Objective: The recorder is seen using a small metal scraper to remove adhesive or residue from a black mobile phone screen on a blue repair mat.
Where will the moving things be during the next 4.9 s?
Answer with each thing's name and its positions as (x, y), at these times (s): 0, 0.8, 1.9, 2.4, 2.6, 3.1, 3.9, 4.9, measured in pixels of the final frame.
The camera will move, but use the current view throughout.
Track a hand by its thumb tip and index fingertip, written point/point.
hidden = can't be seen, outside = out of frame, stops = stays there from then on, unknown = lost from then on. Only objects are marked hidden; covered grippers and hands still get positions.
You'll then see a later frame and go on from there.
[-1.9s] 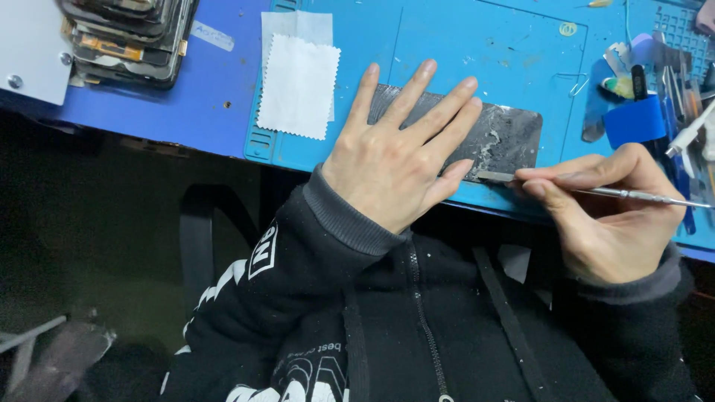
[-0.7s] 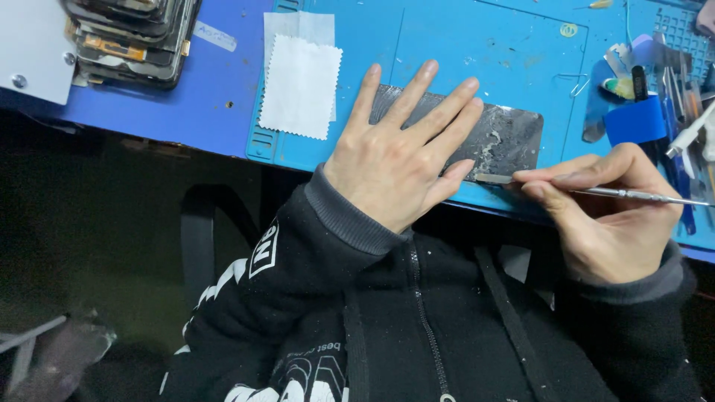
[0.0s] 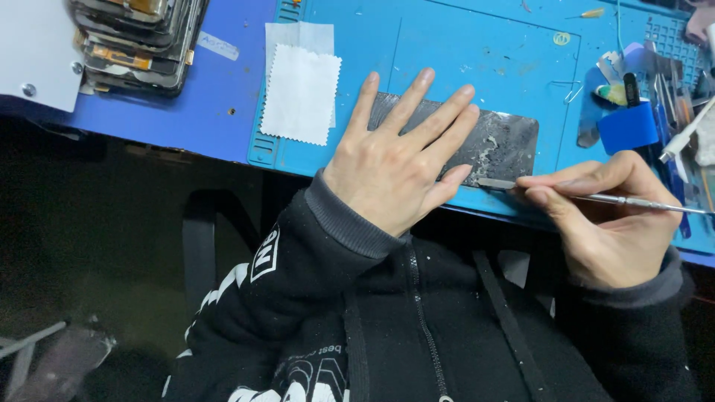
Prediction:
black phone screen: (452, 142) (454, 142) (454, 142) (453, 141) (454, 140) (454, 141) (467, 135) (467, 145)
left hand: (466, 174)/(471, 107) (465, 174)/(472, 109) (466, 175)/(472, 108) (465, 175)/(471, 108) (466, 173)/(471, 108) (465, 173)/(471, 110) (474, 169)/(486, 102) (478, 161)/(484, 91)
right hand: (541, 185)/(579, 189) (535, 184)/(573, 190) (536, 181)/(577, 192) (542, 184)/(583, 193) (538, 178)/(577, 187) (554, 182)/(594, 189) (539, 186)/(568, 184) (532, 187)/(560, 180)

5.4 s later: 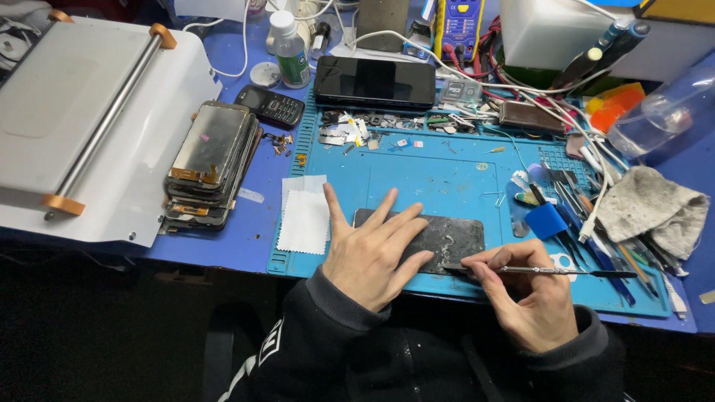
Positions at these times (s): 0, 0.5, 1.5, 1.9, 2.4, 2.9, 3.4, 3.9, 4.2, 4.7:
metal scraper: (538, 270) (543, 271) (556, 266) (553, 265) (550, 269) (549, 260) (550, 264) (549, 266) (544, 271) (539, 276)
left hand: (427, 258)/(420, 222) (435, 274)/(428, 218) (427, 265)/(426, 223) (426, 259)/(429, 223) (428, 262)/(423, 219) stops
right hand: (481, 269)/(497, 261) (487, 267)/(504, 260) (498, 260)/(512, 252) (493, 261)/(508, 250) (489, 263)/(504, 255) (486, 259)/(500, 253) (483, 255)/(504, 259) (488, 254)/(519, 260) (485, 257)/(515, 261) (478, 261)/(504, 267)

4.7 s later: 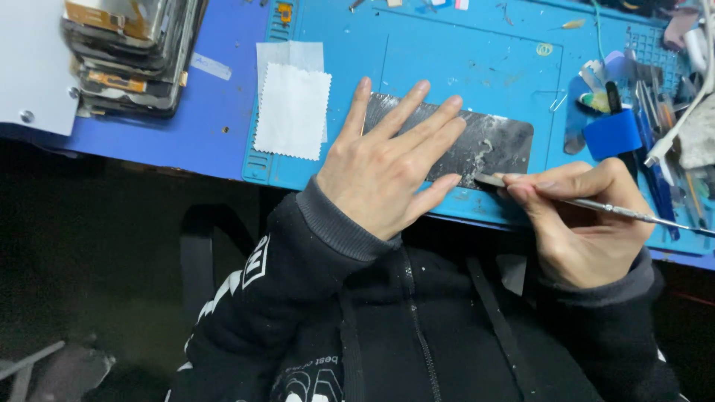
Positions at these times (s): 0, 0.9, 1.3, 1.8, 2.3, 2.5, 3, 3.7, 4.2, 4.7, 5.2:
metal scraper: (603, 207) (604, 209) (615, 210) (601, 203) (609, 203) (609, 205) (602, 206) (604, 213) (600, 216) (614, 222) (600, 220)
right hand: (520, 180)/(557, 191) (518, 191)/(544, 197) (530, 190)/(556, 199) (515, 186)/(541, 190) (521, 186)/(548, 193) (522, 187)/(548, 196) (514, 183)/(545, 193) (519, 191)/(551, 206) (513, 191)/(542, 202) (525, 195)/(557, 210) (512, 187)/(552, 200)

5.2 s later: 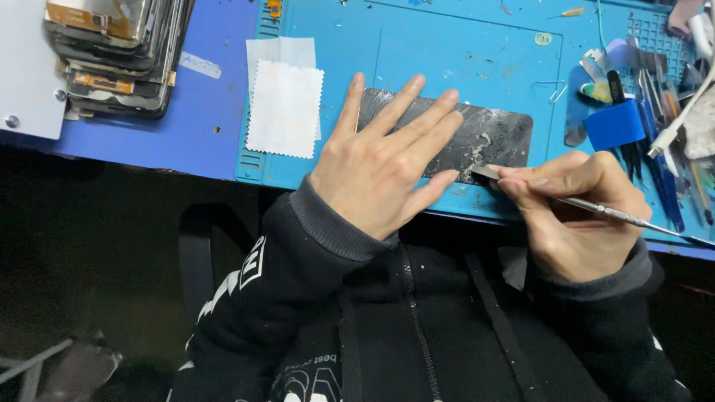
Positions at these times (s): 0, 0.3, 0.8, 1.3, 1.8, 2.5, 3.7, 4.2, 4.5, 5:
right hand: (511, 177)/(551, 190) (511, 178)/(553, 190) (515, 179)/(552, 197) (522, 180)/(562, 196) (514, 180)/(552, 201) (516, 189)/(542, 202) stops

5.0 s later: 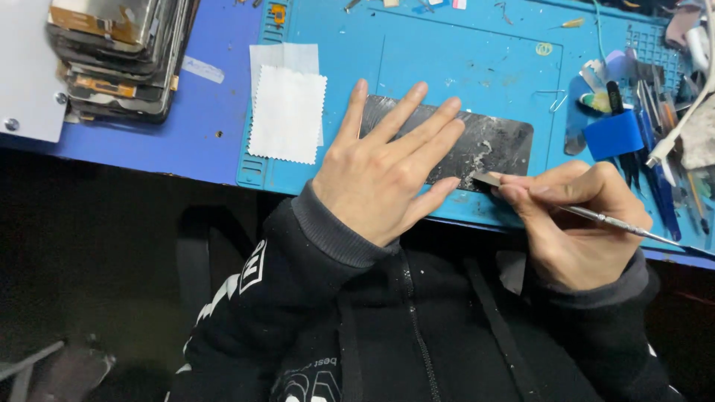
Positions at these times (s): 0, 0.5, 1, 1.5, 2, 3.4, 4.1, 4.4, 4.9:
metal scraper: (594, 216) (605, 218) (590, 221) (619, 210) (612, 217) (596, 198) (593, 197) (590, 198) (602, 200)
right hand: (513, 186)/(547, 205) (527, 187)/(569, 195) (509, 185)/(549, 200) (543, 175)/(585, 163) (526, 202)/(567, 200) (518, 182)/(554, 193) (517, 183)/(551, 186) (513, 184)/(548, 187) (524, 182)/(560, 189)

